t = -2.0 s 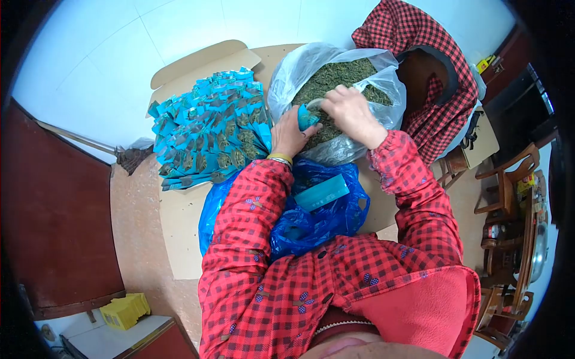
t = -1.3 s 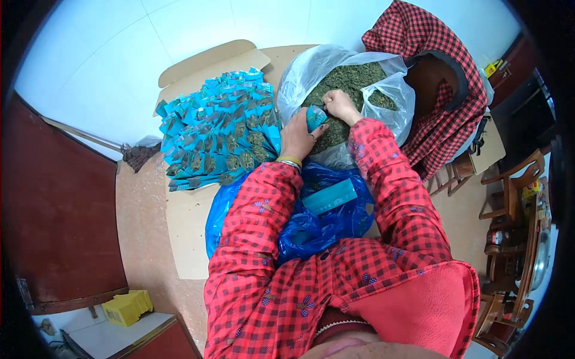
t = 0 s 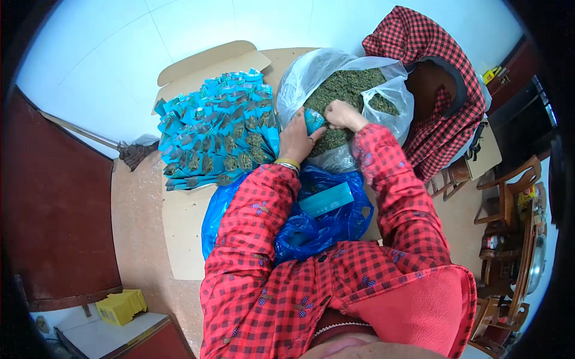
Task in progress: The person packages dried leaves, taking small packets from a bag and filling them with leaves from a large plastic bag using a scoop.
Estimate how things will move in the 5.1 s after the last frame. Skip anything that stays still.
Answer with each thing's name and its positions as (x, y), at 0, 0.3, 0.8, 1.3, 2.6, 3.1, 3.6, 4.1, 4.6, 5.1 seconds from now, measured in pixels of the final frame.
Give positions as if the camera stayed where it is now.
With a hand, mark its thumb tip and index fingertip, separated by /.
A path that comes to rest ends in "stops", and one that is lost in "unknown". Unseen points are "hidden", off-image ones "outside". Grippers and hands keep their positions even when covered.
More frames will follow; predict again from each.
small teal packet: (326, 199) (326, 199) (326, 199) (326, 199) (326, 199) (331, 179) (321, 106) (300, 121) (308, 123) (314, 119)
right hand: (329, 116)/(329, 123) (327, 103)/(321, 105) (338, 114)/(331, 110) (344, 112)/(336, 107) (285, 134)/(286, 123) (343, 193)/(328, 165) (315, 115)/(321, 98) (309, 144)/(306, 118) (327, 123)/(324, 114) (326, 124)/(328, 124)

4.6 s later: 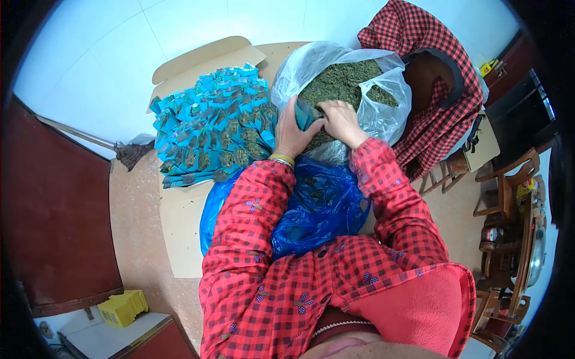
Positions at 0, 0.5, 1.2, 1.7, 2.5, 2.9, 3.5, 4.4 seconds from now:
left hand: (321, 121)/(295, 96) (324, 121)/(302, 102) (324, 124)/(300, 103) (325, 124)/(303, 110) (322, 119)/(304, 110) (322, 122)/(300, 106) (318, 119)/(296, 101) (321, 122)/(301, 106)
right hand: (324, 116)/(321, 107) (323, 117)/(325, 117) (345, 103)/(343, 103) (340, 109)/(336, 109) (341, 92)/(336, 93) (340, 108)/(332, 103) (305, 108)/(306, 106) (335, 99)/(333, 98)

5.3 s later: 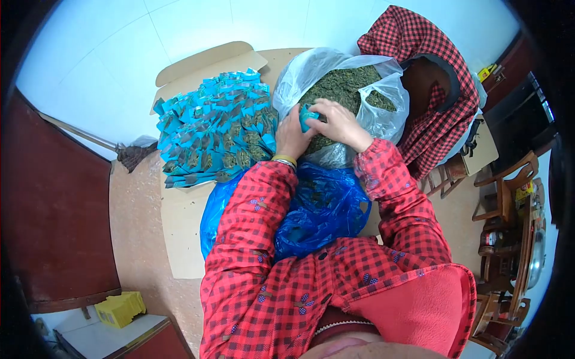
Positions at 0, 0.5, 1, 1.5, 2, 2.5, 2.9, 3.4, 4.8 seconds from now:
small teal packet: (307, 118) (296, 101) hidden hidden hidden hidden hidden hidden hidden
small teal packet: hidden hidden hidden hidden hidden hidden hidden (341, 141) (310, 114)
left hand: (317, 127)/(295, 105) (319, 132)/(306, 117) (313, 131)/(307, 117) (304, 121)/(298, 106) (304, 119)/(301, 109) (305, 120)/(302, 111) (306, 121)/(303, 113) (311, 119)/(305, 114) (321, 127)/(300, 108)
right hand: (311, 121)/(312, 110) (307, 95)/(315, 91) (270, 112)/(272, 110) (305, 231)/(300, 218) (303, 243)/(293, 233) (304, 241)/(296, 233) (296, 242)/(295, 237) (354, 158)/(351, 161) (320, 94)/(317, 102)

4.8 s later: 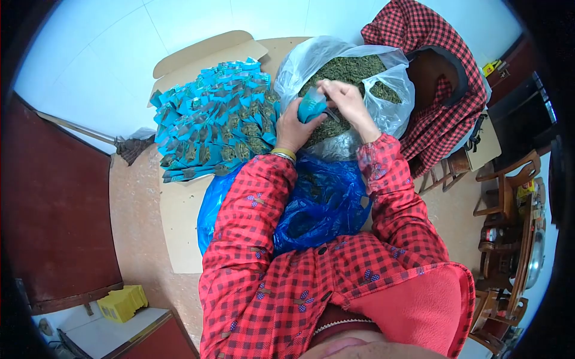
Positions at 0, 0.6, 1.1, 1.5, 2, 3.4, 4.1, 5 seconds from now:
clear plastic scoop: (329, 112) (330, 101) (331, 92) (332, 85) (332, 103) (334, 102) (331, 94) hidden
right hand: (323, 85)/(320, 92) (328, 105)/(328, 105) (328, 105)/(324, 103) (347, 92)/(344, 88) (346, 107)/(345, 106) (347, 107)/(340, 102) (346, 99)/(336, 101) (334, 126)/(333, 125)

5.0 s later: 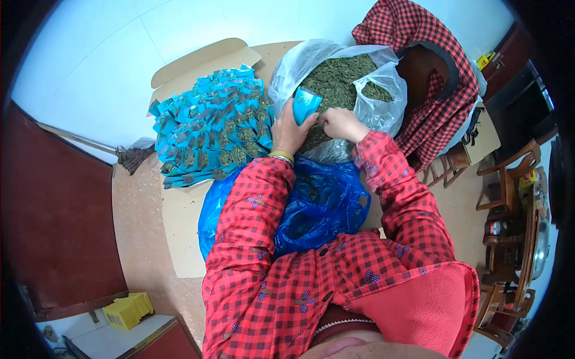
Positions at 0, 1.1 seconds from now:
right hand: (328, 127)/(328, 127) (334, 93)/(326, 84)

